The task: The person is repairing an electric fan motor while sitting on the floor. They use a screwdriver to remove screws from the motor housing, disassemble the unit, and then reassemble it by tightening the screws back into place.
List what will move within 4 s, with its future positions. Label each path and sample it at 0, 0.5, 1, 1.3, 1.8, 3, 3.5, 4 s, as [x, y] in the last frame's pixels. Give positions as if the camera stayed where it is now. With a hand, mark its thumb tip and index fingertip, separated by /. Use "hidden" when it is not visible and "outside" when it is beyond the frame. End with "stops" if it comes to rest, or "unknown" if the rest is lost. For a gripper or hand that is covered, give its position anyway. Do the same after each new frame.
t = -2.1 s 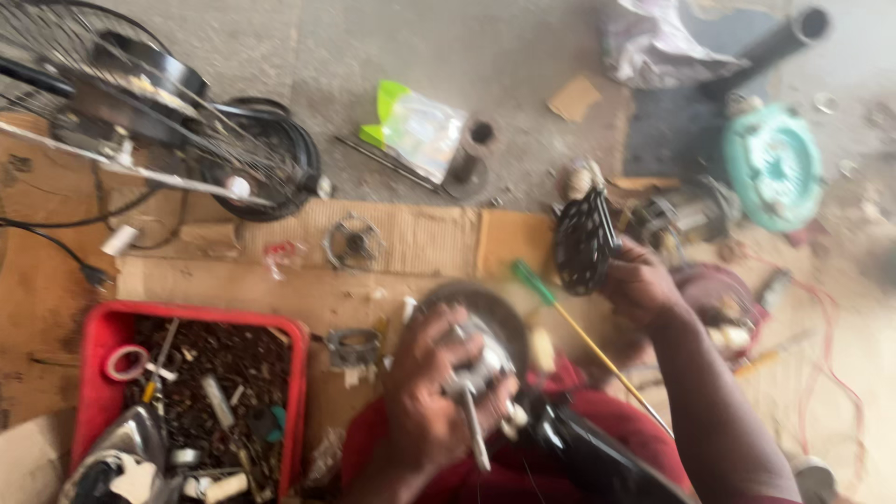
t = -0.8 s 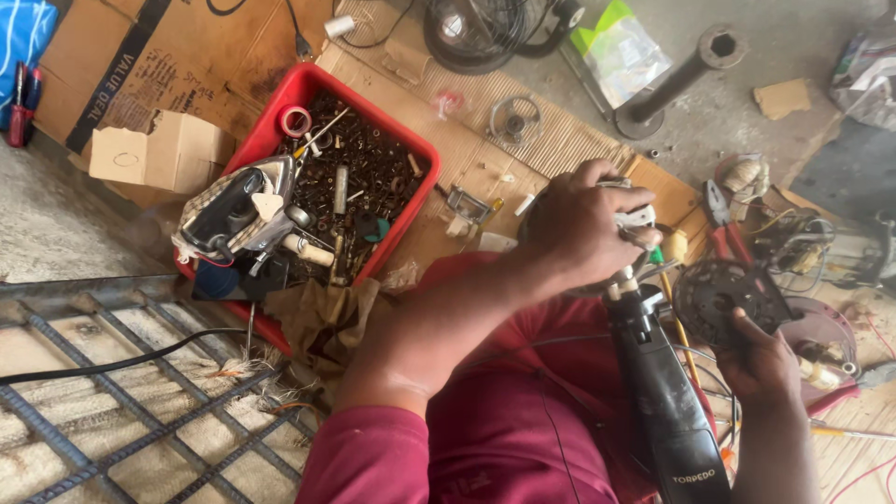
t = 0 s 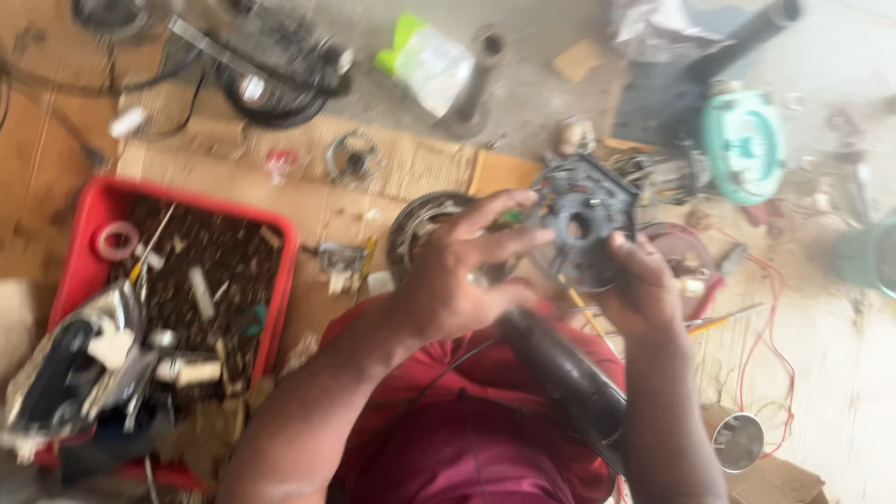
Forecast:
round black slotted plastic motor cover: [581, 224] [545, 215] [538, 217] [532, 217] [532, 216] [537, 239] [519, 250] [519, 214]
left hand: [539, 302]/[546, 232] [512, 238]/[524, 210] [511, 237]/[525, 212] [509, 238]/[523, 214] [514, 237]/[525, 214] [519, 263]/[521, 253] [480, 260]/[494, 239] [417, 234]/[431, 209]
right hand: [622, 239]/[600, 219] [602, 245]/[569, 218] [565, 233]/[558, 216] [557, 239]/[543, 230] [536, 244]/[542, 218] [515, 270]/[521, 232] [556, 221]/[530, 206] [621, 239]/[611, 192]

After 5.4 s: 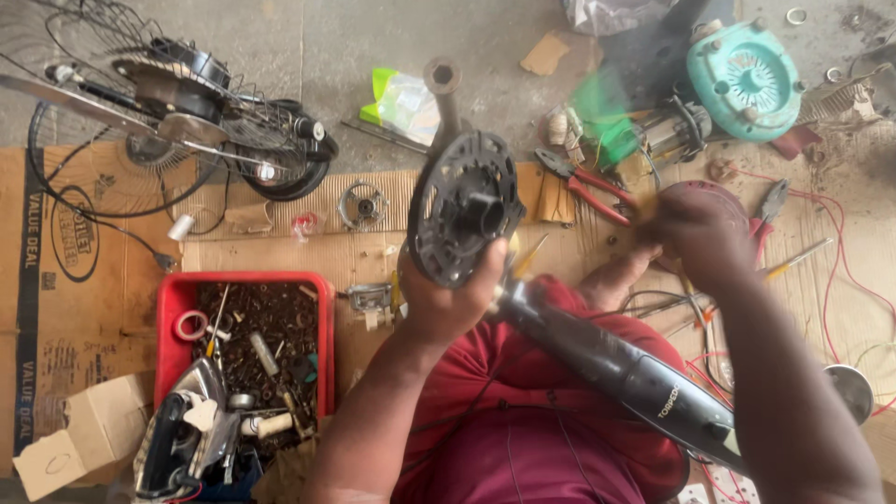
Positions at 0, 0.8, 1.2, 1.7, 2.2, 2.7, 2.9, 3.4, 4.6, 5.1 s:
round black slotted plastic motor cover: [465, 207] [465, 208] [466, 208] [466, 211] [461, 212] [475, 206] [495, 219] [489, 223] [498, 253] [471, 259]
long yellow screwdriver with green handle: [647, 203] [764, 272] [761, 277] [749, 275] [743, 278] [817, 253] [795, 244] [590, 245] hidden hidden
left hand: [496, 245]/[492, 232] [492, 248]/[496, 246] [489, 249]/[493, 246] [490, 250]/[496, 251] [487, 250]/[492, 254] [493, 252]/[491, 241] [502, 257]/[499, 241] [515, 265]/[511, 232] [467, 276]/[423, 227] [459, 304]/[424, 230]
right hand: [651, 233]/[645, 221] [757, 261]/[768, 258] [738, 273]/[744, 266] [725, 293]/[774, 252] [725, 276]/[773, 248] [801, 281]/[855, 243] [730, 239]/[734, 218] [603, 253]/[599, 232] [571, 249]/[551, 214] [511, 254]/[518, 229]

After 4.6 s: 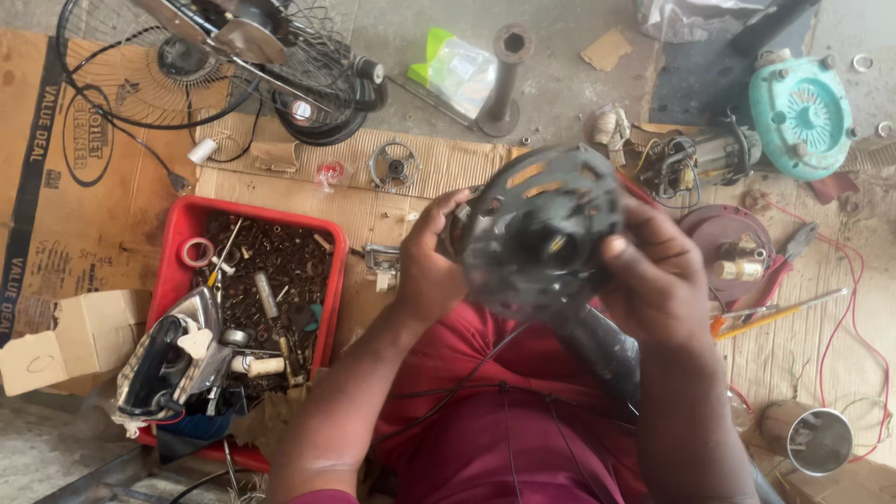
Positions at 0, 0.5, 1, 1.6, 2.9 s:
round black slotted plastic motor cover: [542, 234] [503, 236] [495, 238] stops
fan motor with black stand column: [577, 325] [564, 309] [552, 304] [538, 298] [552, 316]
left hand: [501, 250]/[469, 190] [489, 275]/[466, 195] [497, 294]/[463, 196] [491, 290]/[457, 196] [347, 283]/[346, 269]
right hand: [619, 246]/[605, 207] [546, 239]/[557, 217] [494, 288]/[526, 201] [492, 271]/[503, 227] [491, 277]/[502, 234]

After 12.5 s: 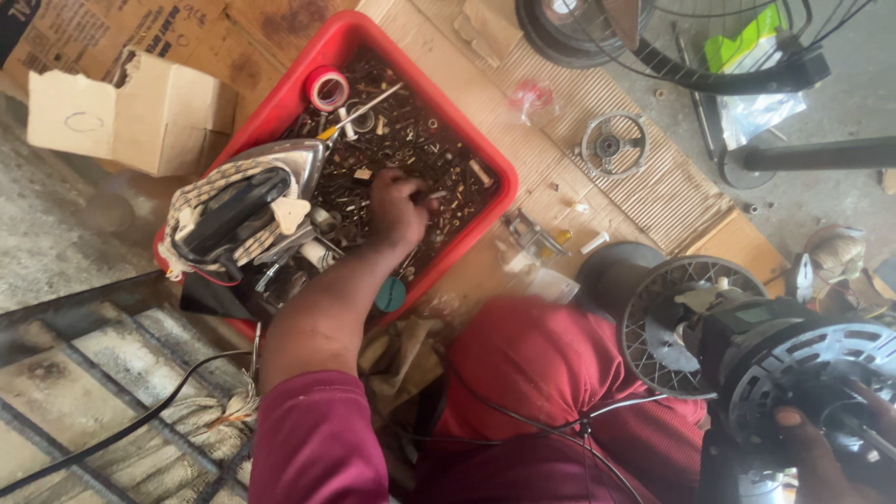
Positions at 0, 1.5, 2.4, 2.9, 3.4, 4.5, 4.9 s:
round black slotted plastic motor cover: [826, 403] [818, 403] [811, 398] [812, 399] [812, 407] [809, 399] [801, 391]
fan motor with black stand column: [742, 392] [738, 394] [733, 392] [734, 393] [733, 397] [730, 389] [723, 381]
left hand: [429, 199]/[425, 184] [404, 234]/[394, 191] [398, 210]/[390, 181] [400, 206]/[387, 172] [442, 187]/[430, 150] [419, 220]/[419, 198] [429, 170]/[427, 158]
right hand: [788, 420]/[842, 401] [775, 420]/[824, 397] [770, 427]/[815, 402] [770, 428]/[813, 404] [767, 429]/[805, 403] [765, 435]/[799, 409] [763, 450]/[796, 423]

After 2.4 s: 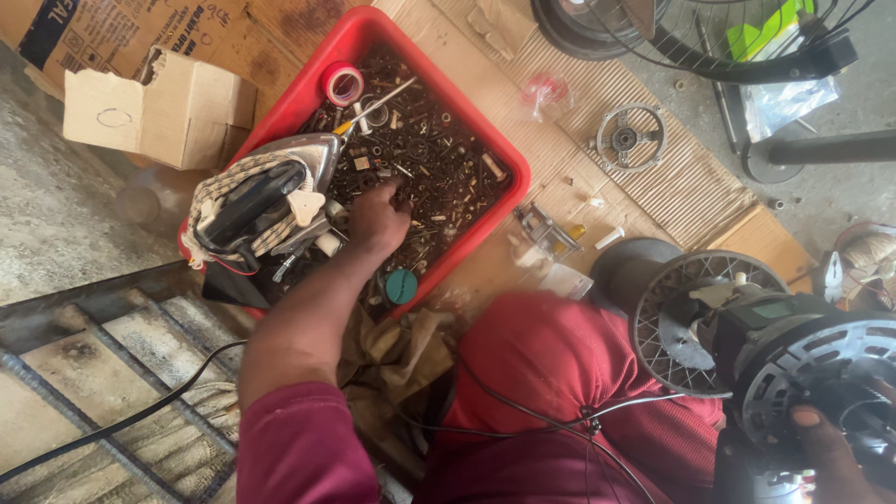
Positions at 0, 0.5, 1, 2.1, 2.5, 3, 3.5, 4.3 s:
round black slotted plastic motor cover: [832, 396] [833, 397] [832, 405] [829, 397] [821, 389] [816, 375] [859, 334] [831, 421]
fan motor with black stand column: [749, 389] [750, 390] [748, 394] [746, 386] [739, 378] [751, 415] [777, 445] [824, 500]
left hand: [408, 206]/[400, 177] [409, 202]/[397, 169] [451, 183]/[438, 146] [429, 216]/[428, 194] [438, 166]/[436, 154] [440, 137]/[440, 132] [715, 226]/[710, 212] outside
right hand: [787, 425]/[836, 400] [788, 426]/[834, 402] [784, 427]/[825, 401] [782, 433]/[819, 407] [780, 448]/[815, 421] [758, 399]/[816, 375] [844, 368]/[876, 349] outside

